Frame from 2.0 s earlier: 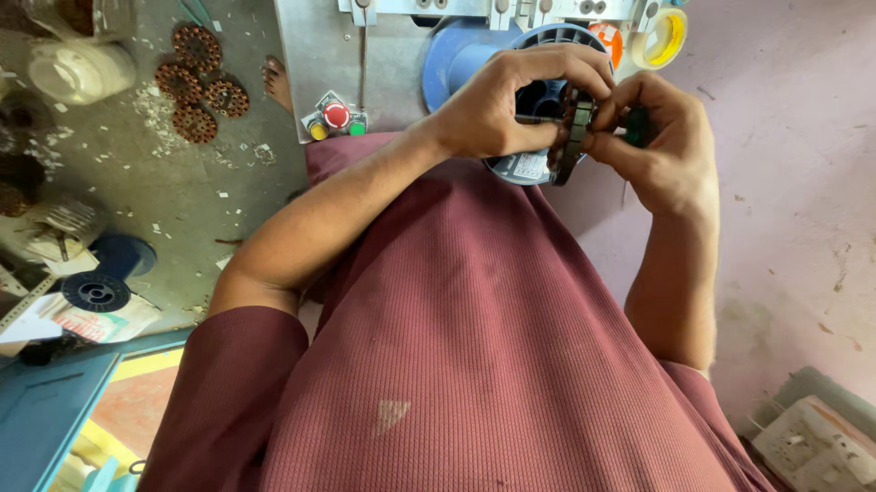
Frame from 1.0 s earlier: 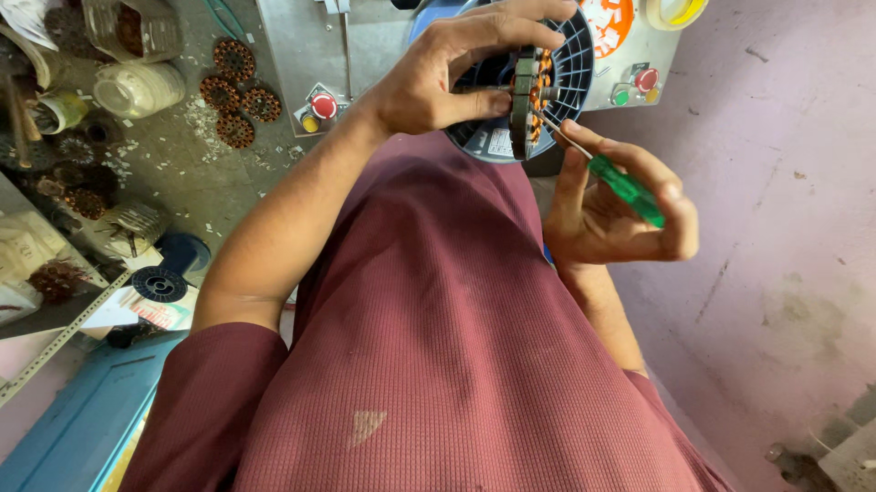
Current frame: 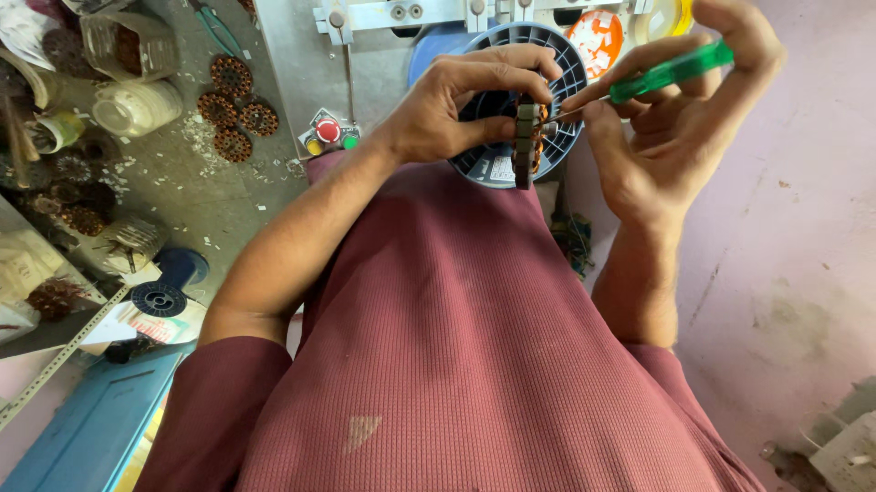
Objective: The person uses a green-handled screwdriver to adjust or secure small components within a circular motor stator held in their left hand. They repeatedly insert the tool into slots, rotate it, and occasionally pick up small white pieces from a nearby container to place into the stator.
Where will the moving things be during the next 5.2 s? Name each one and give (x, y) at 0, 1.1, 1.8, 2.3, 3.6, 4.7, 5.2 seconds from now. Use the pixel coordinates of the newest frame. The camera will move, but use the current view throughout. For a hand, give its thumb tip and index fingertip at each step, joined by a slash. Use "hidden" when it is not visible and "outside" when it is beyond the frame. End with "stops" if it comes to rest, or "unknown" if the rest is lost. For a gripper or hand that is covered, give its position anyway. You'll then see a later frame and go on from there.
motor stator with copper coils and shaft: (528, 141) (538, 118) (542, 118) (538, 120) (548, 116) (570, 97) (570, 97)
green-handled screwdriver: (641, 85) (645, 56) (620, 43) (626, 45) (637, 44) (654, 137) outside
left hand: (523, 137)/(546, 96) (531, 100)/(563, 44) (546, 88)/(576, 33) (542, 90)/(572, 37) (567, 66)/(574, 40) (616, 127)/(628, 116) (607, 78)/(599, 61)
right hand: (597, 106)/(703, 38) (630, 47)/(637, 32) (611, 37)/(620, 23) (615, 38)/(626, 33) (622, 24)/(628, 26) (615, 126)/(640, 116) outside

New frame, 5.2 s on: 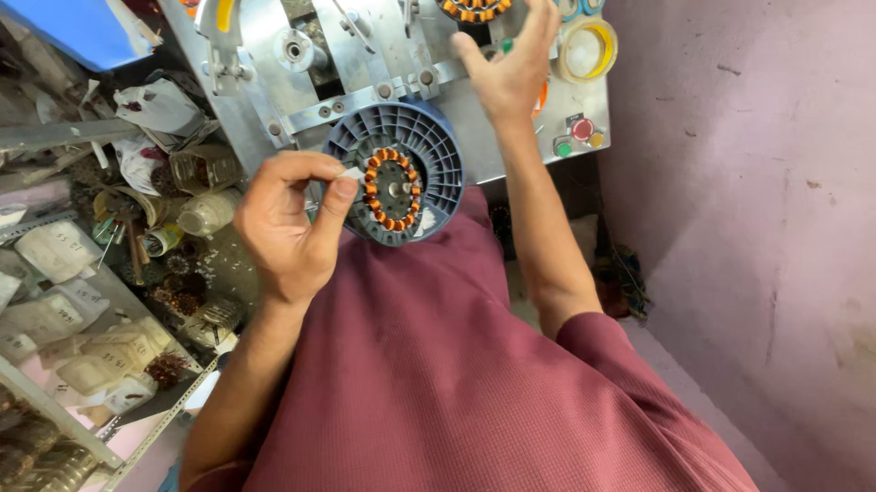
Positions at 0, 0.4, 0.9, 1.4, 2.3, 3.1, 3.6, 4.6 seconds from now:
motor stator with copper coils and shaft: (389, 190) (389, 190) (389, 190) (389, 190) (389, 190) (377, 196) (386, 207) (384, 212)
green-handled screwdriver: (506, 46) (499, 84) (488, 143) (473, 220) (403, 257) (404, 254) (385, 252) (388, 197)
small white insulation piece: (352, 174) (350, 173) (366, 183) (402, 200) (342, 228) (353, 211) (343, 210) hidden
left hand: (346, 177)/(331, 167) (348, 177)/(330, 176) (358, 188)/(342, 179) (397, 208)/(380, 193) (333, 229)/(318, 223) (319, 220)/(318, 166) (342, 220)/(324, 185) (328, 220)/(309, 184)
right hand: (460, 32)/outside outside outside (418, 206)/(412, 183) (357, 232)/(352, 218) (362, 214)/(361, 210) (355, 216)/(349, 213) (357, 208)/(351, 194)

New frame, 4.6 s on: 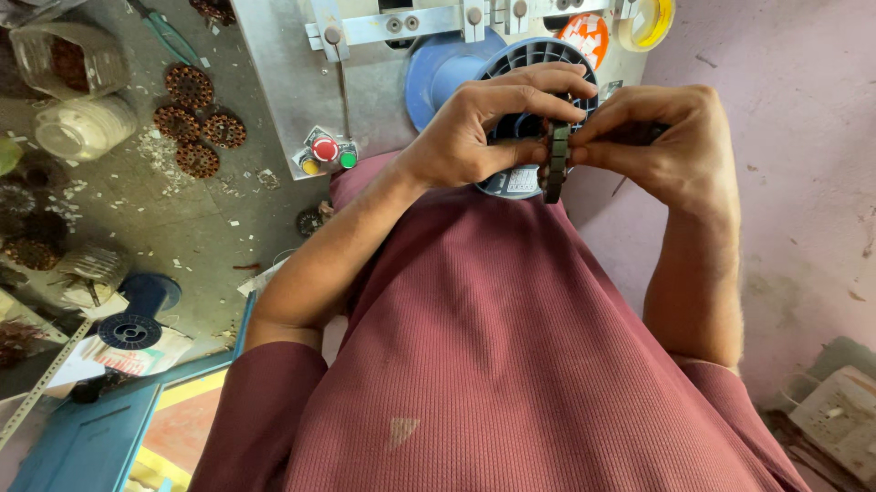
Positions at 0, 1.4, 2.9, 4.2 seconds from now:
motor stator with copper coils and shaft: (557, 159) (553, 125) (527, 132) (527, 132)
green-handled screwdriver: (646, 145) (648, 104) hidden (553, 173)
orange lid of white pieces: (583, 38) (583, 38) (630, 65) (277, 101)
left hand: (550, 161)/(578, 119) (544, 137)/(563, 77) (471, 167)/(466, 162) (251, 114)/(250, 98)
right hand: (577, 152)/(584, 136) (638, 98)/(644, 75) (618, 102)/(700, 31) (542, 119)/(543, 88)

